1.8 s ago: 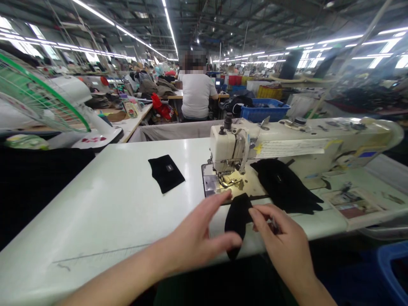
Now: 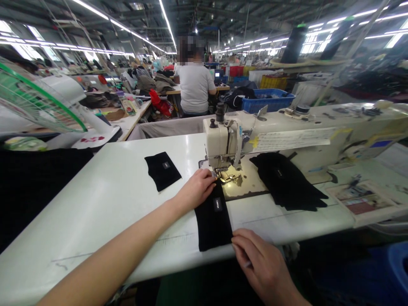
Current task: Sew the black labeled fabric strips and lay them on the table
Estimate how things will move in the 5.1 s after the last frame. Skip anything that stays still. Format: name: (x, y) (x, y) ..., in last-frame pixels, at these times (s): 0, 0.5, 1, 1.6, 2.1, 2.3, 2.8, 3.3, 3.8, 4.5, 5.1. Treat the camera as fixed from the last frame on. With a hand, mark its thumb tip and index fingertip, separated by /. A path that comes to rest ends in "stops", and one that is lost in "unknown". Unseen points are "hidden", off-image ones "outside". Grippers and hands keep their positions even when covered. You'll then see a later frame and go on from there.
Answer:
black labeled fabric strip: (163, 171) (163, 171) (163, 171) (163, 171) (163, 171) (163, 171) (163, 171) (163, 171) (163, 171) (163, 171) (140, 167)
black labeled fabric strip: (213, 215) (212, 215) (211, 213) (210, 205) (208, 193) (208, 187) (205, 177) (202, 168) (199, 161) (197, 157) (170, 163)
left hand: (215, 184)/(218, 183) (214, 184)/(218, 182) (211, 184)/(216, 180) (221, 256)/(232, 245) (221, 235)/(230, 227) (221, 227)/(230, 220) (218, 210)/(224, 205) (216, 196)/(221, 192) (214, 186)/(219, 183) (212, 176)/(215, 179) (178, 176)/(179, 164)
right hand: (244, 249)/(232, 245) (242, 249)/(230, 246) (242, 249)/(228, 247) (250, 255)/(229, 240) (240, 233)/(226, 223) (239, 227)/(226, 217) (246, 209)/(234, 202) (295, 202)/(299, 190) (314, 202)/(302, 192) (314, 198)/(308, 193) (309, 195)/(303, 192)

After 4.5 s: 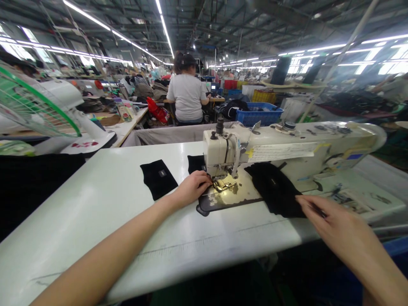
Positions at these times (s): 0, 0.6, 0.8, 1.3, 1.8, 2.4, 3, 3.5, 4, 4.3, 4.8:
black labeled fabric strip: (159, 178) (138, 174) (112, 173) (109, 175) stops
black labeled fabric strip: (196, 165) (169, 171) (148, 167) (147, 174) stops
black labeled fabric strip: (277, 188) (278, 187) (303, 180) (231, 227) (217, 220) (210, 227) (211, 224) (209, 223) (208, 205) (209, 209) (208, 200)
left hand: (210, 184)/(212, 187) (176, 184)/(176, 171) (159, 177)/(158, 169) (230, 230)/(238, 220) (205, 191)/(205, 194) (213, 192)/(213, 195) (211, 192)/(216, 189) (211, 191)/(215, 188) (219, 236)/(224, 234) (219, 259)/(228, 247) (221, 244)/(226, 236)
right hand: (304, 204)/(298, 200) (299, 202)/(294, 200) (330, 196)/(324, 188) (239, 268)/(234, 254) (245, 221)/(246, 227) (235, 257)/(225, 249) (237, 250)/(227, 249) (235, 253)/(223, 250) (243, 262)/(224, 247) (242, 258)/(224, 245) (236, 239)/(224, 236)

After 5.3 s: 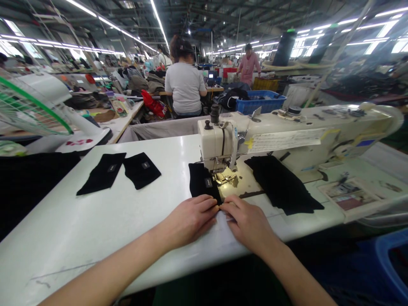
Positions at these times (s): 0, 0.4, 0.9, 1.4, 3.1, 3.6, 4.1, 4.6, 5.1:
black labeled fabric strip: (203, 182) (200, 174) (196, 164) (194, 161) (159, 163) (151, 166) stops
black labeled fabric strip: hidden hidden (278, 181) (278, 181) hidden (239, 268) (203, 232) (208, 224) (208, 218)
left hand: (217, 219)/(222, 211) (212, 206)/(218, 200) (211, 192)/(215, 189) (210, 185)/(213, 183) (171, 171)/(170, 161) (222, 265)/(231, 258) (204, 187)/(207, 189) (211, 188)/(212, 191) (210, 185)/(212, 186)
right hand: (232, 216)/(220, 210) (242, 207)/(230, 200) (292, 213)/(289, 199) (296, 210)/(291, 199) unknown

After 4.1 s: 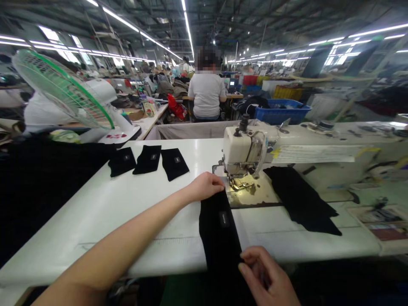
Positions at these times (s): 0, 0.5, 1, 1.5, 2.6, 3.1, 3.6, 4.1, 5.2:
black labeled fabric strip: (219, 231) (225, 224) (225, 219) (225, 217) (225, 203) (223, 186) (220, 175) (217, 166) (213, 160)
left hand: (223, 189)/(225, 191) (229, 190)/(229, 193) (229, 188)/(230, 188) (229, 186)/(232, 187) (231, 254)/(247, 244) (233, 228)/(241, 222) (230, 207)/(237, 205) (229, 193)/(233, 192) (225, 178)/(226, 170)

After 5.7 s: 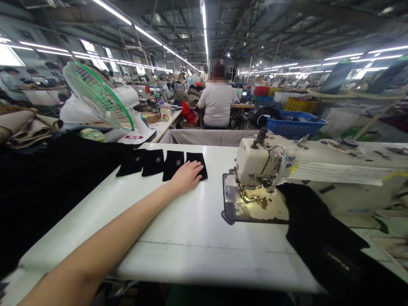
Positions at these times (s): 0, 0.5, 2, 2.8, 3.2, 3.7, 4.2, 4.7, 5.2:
black labeled fabric strip: hidden (280, 285) (246, 237) (235, 236) (235, 236) (236, 231) (237, 231) (236, 228) (237, 213)
left hand: (207, 177)/(208, 172) (258, 263)/(264, 260) (225, 205)/(224, 204) (234, 193)/(230, 198) (240, 197)/(239, 199) (239, 199)/(242, 199) (239, 198)/(243, 198) (238, 196)/(243, 196) (248, 265)/(255, 260)

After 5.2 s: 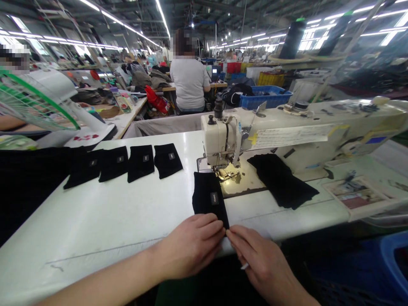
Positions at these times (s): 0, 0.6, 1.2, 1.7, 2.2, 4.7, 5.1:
black labeled fabric strip: (208, 197) (208, 189) (206, 176) (203, 168) (200, 160) (176, 155) (176, 155)
black labeled fabric strip: hidden hidden hidden hidden (282, 179) hidden (232, 222)
left hand: (221, 242)/(228, 235) (221, 235)/(226, 224) (218, 216)/(221, 208) (215, 202)/(219, 194) (213, 189)/(217, 184) (216, 213)/(217, 185) (225, 215)/(239, 206)
right hand: (246, 247)/(227, 235) (244, 235)/(224, 221) (234, 213)/(221, 205) (234, 205)/(221, 196) (253, 220)/(236, 206) unknown

